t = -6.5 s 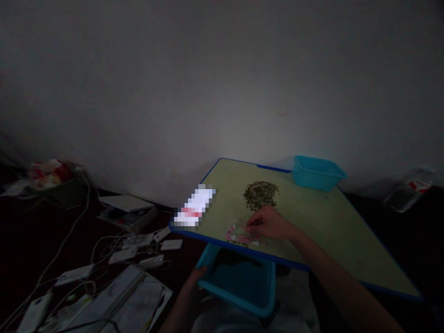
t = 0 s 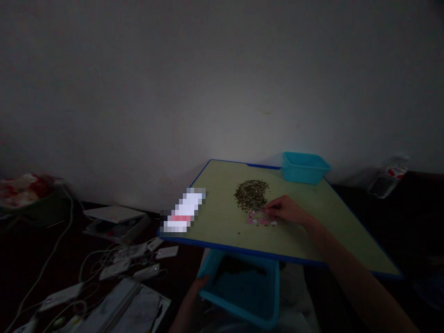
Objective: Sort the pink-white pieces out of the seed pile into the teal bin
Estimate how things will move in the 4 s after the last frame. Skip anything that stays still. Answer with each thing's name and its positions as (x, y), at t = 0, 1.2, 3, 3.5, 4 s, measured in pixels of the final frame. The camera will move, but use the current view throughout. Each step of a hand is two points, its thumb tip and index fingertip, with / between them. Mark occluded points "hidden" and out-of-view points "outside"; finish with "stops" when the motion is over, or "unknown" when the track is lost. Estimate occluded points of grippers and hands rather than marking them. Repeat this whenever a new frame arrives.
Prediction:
clear plastic scraper with pink-white print: (262, 217) (268, 211) (264, 214) (257, 218) (246, 225)
teal plastic bin with dark seeds: (241, 288) hidden (243, 288) (247, 287) (251, 287)
right hand: (265, 213)/(264, 216) (273, 209)/(273, 212) (270, 210)/(268, 212) (263, 213)/(260, 217) (250, 219)/(251, 224)

